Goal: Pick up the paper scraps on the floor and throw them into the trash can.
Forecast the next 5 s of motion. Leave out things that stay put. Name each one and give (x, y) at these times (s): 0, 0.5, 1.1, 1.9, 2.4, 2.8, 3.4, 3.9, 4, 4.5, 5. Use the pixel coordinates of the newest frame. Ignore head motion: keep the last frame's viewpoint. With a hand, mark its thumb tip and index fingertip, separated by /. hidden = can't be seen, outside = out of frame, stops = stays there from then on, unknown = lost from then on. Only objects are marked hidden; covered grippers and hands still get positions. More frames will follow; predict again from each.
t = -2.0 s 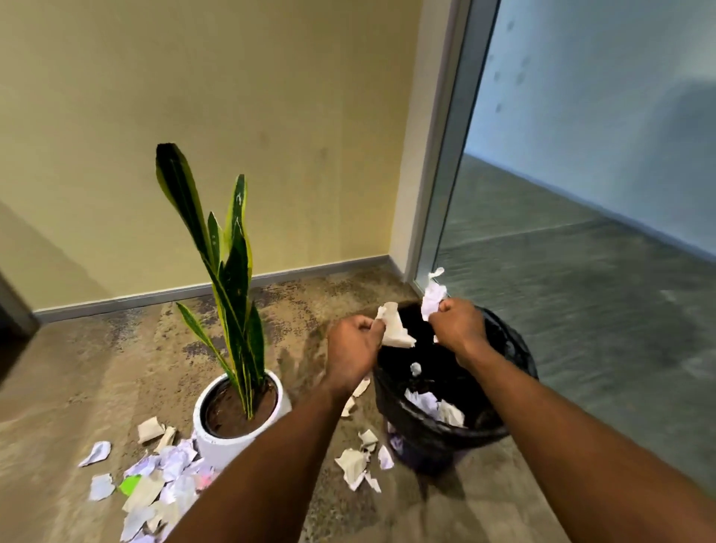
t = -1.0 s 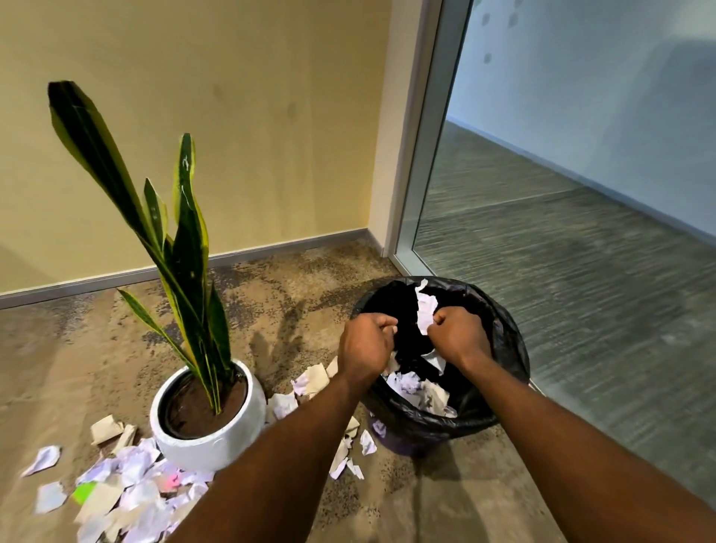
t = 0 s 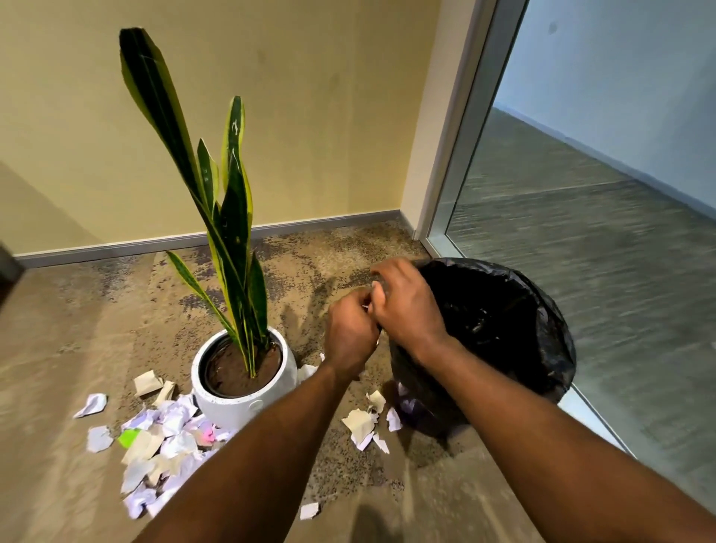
bunch of beige and white scraps: (359, 425) (359, 425) (359, 412) (348, 412) (362, 427) (356, 427) (340, 406) (338, 400) (338, 395) (325, 315) (404, 272)
small beige and white scraps: (376, 400) (376, 400) (372, 398) (363, 392) (367, 406) (370, 417) (376, 434) (377, 449) (371, 444) (401, 378) (443, 287)
left hand: (377, 300)/(382, 307) (350, 411)/(342, 398) (352, 408)/(350, 404) (340, 403)/(337, 407) (360, 434)/(354, 419) (350, 431)/(352, 417) (332, 410)/(335, 404) (334, 403)/(336, 396) (333, 397)/(335, 391) (320, 318)/(320, 323) (398, 275)/(399, 278)
right hand: (378, 281)/(373, 264) (376, 383)/(369, 381) (381, 397)/(370, 387) (361, 387)/(360, 385) (370, 387)/(361, 380) (371, 403)/(360, 394) (380, 418)/(375, 413) (375, 438)/(375, 432) (373, 432)/(373, 428) (330, 333)/(328, 353) (452, 273)/(448, 280)

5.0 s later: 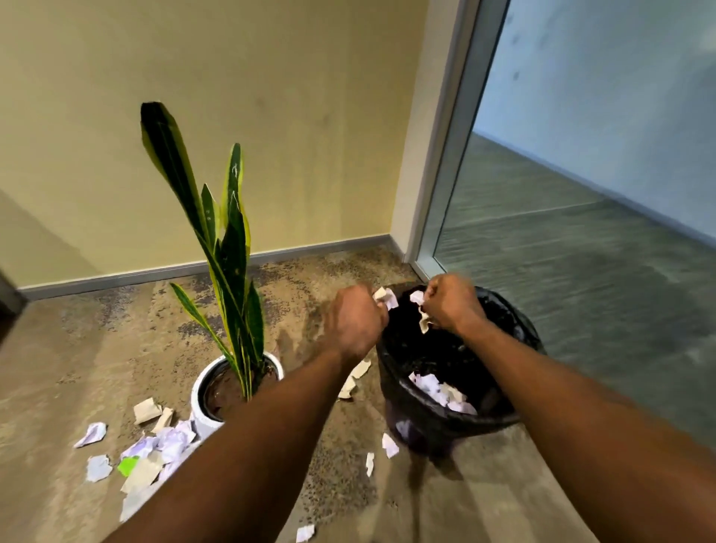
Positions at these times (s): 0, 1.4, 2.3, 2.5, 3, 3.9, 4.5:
bunch of beige and white scraps: (385, 298) (431, 382) hidden hidden hidden hidden hidden
small beige and white scraps: (422, 310) (450, 396) hidden hidden hidden hidden hidden
crumpled lilac paper scrap: (389, 444) (389, 444) hidden hidden (376, 452) (351, 437) (293, 437)
left hand: (380, 301)/(381, 304) (409, 308)/(410, 296) (354, 438)/(353, 409) (370, 447)/(369, 433) (357, 452)/(362, 449) (304, 448)/(306, 424) (303, 458)/(305, 447)
right hand: (429, 297)/(427, 304) (428, 306)/(424, 299) (378, 432)/(373, 430) (380, 443)/(374, 438) (379, 449)/(373, 433) (350, 438)/(346, 436) (295, 436)/(289, 434)

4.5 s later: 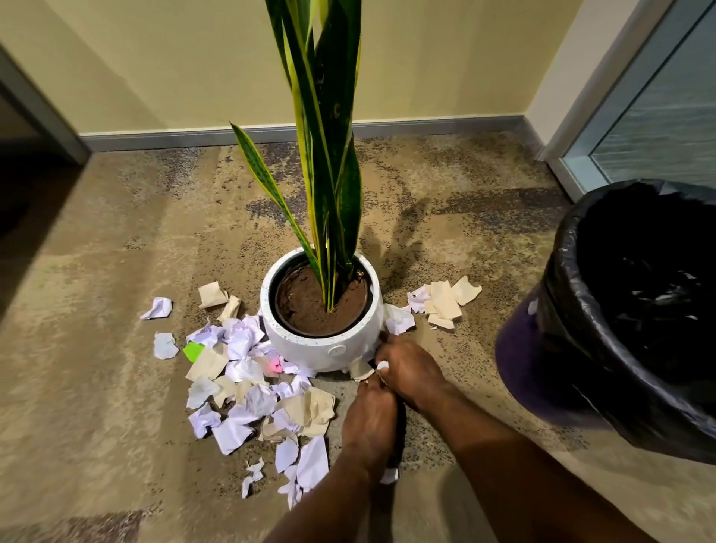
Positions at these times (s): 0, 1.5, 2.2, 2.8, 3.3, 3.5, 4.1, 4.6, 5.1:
crumpled lilac paper scrap: (383, 366) (387, 341) (414, 320) (553, 204) outside outside outside (681, 357) hidden
narrow white paper scrap: hidden hidden (403, 373) (484, 267) (679, 270) (683, 280) (699, 263) hidden hidden
left hand: (393, 393)/(394, 379) (376, 403)/(379, 388) (394, 370)/(402, 373) (477, 254)/(481, 243) (674, 247)/(681, 230) (687, 250)/(691, 242) (691, 262)/(714, 264) (689, 236)/(696, 224) (465, 289)/(464, 261)
right hand: (382, 363)/(375, 358) (393, 343)/(387, 328) (408, 318)/(406, 320) (532, 200)/(522, 210) outside outside outside outside (473, 267)/(458, 237)

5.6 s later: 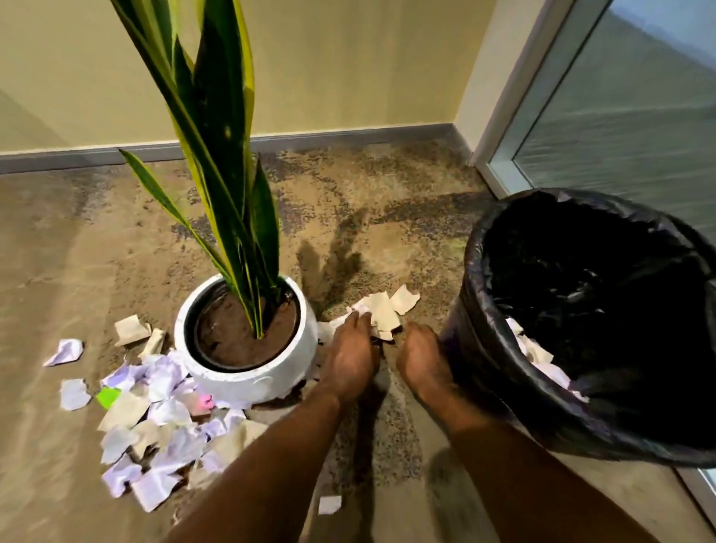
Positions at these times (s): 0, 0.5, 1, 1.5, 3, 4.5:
folded beige paper scrap: (381, 312) (381, 312) (366, 305) (364, 331) (428, 202) hidden
curled beige paper scrap: (404, 299) (404, 299) (394, 293) (387, 300) (511, 211) hidden
left hand: (371, 339)/(370, 309) (383, 338)/(384, 312) (372, 345)/(379, 309) (359, 342)/(368, 320) (449, 238)/(440, 200) (539, 217)/(535, 204)
right hand: (404, 346)/(402, 324) (407, 343)/(407, 330) (391, 319)/(397, 302) (374, 326)/(384, 301) (507, 193)/(494, 189) (547, 211)/(525, 192)

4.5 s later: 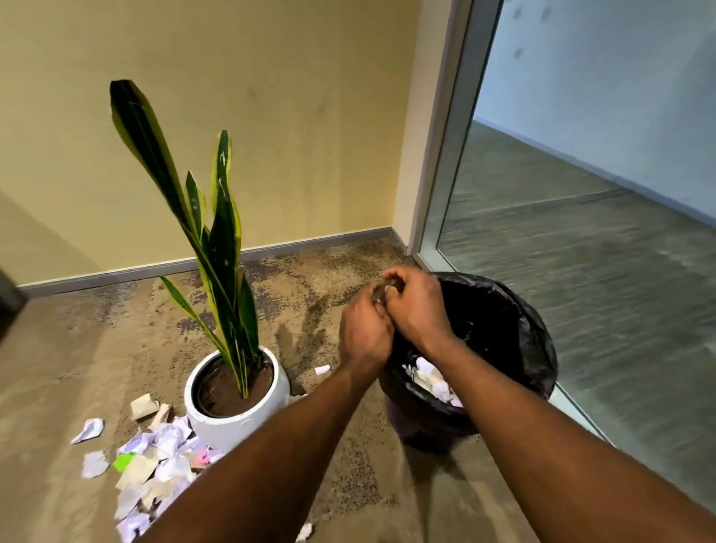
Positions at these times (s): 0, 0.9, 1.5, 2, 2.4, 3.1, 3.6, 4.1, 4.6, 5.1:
angular white paper scrap: hidden (310, 398) (319, 402) (315, 417) (319, 417) (342, 319) (437, 299) (444, 369) hidden hidden
tiny white paper scrap: (322, 369) (322, 369) hidden hidden hidden (379, 296) hidden hidden hidden hidden
left hand: (384, 292)/(388, 285) (315, 411)/(314, 387) (312, 416)/(313, 402) (309, 450)/(311, 429) (312, 432)/(315, 420) (341, 336)/(342, 324) (428, 318)/(431, 297) (443, 329)/(446, 308) (328, 341)/(329, 331) (244, 481)/(247, 461)
right hand: (392, 288)/(381, 280) (336, 381)/(329, 366) (333, 377)/(326, 378) (347, 402)/(338, 396) (343, 396)/(340, 396) (391, 297)/(382, 305) (467, 310)/(460, 314) (473, 320)/(465, 317) (312, 314)/(309, 308) (279, 461)/(278, 439)

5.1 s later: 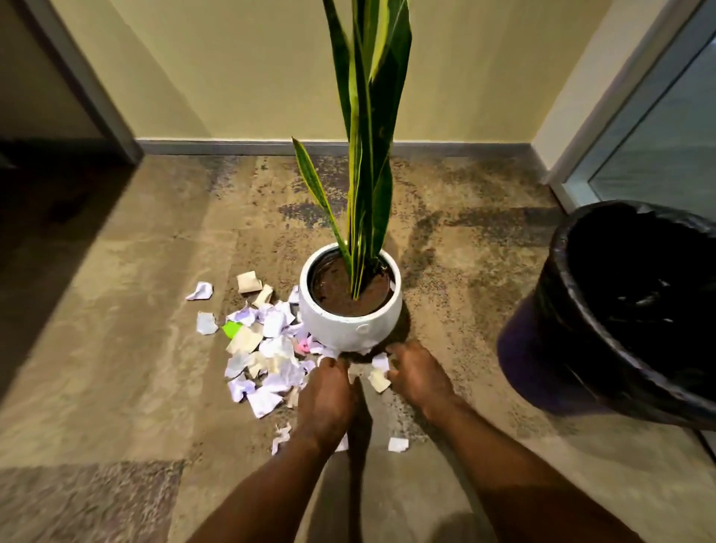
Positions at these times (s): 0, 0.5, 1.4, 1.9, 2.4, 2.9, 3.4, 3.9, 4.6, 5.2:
large crumpled beige scrap: hidden (358, 385) (372, 398) (371, 381) (467, 280) (672, 243) (699, 252) (632, 330) hidden hidden
small folded cream scrap: (379, 381) (378, 379) (393, 448) (396, 415) (496, 261) outside outside (666, 351) hidden hidden
left hand: (351, 382)/(352, 364) (344, 393)/(345, 368) (371, 400)/(363, 386) (360, 380)/(364, 386) (458, 266)/(463, 272) (663, 220)/(671, 230) (692, 242)/(692, 253) (662, 240)/(665, 230) (350, 382)/(360, 368) (326, 388)/(324, 361)
right hand: (385, 373)/(384, 351) (385, 374)/(380, 359) (403, 436)/(392, 424) (404, 415)/(397, 414) (489, 274)/(490, 270) (709, 227)/(710, 232) outside outside (393, 357)/(385, 347) (367, 377)/(358, 354)

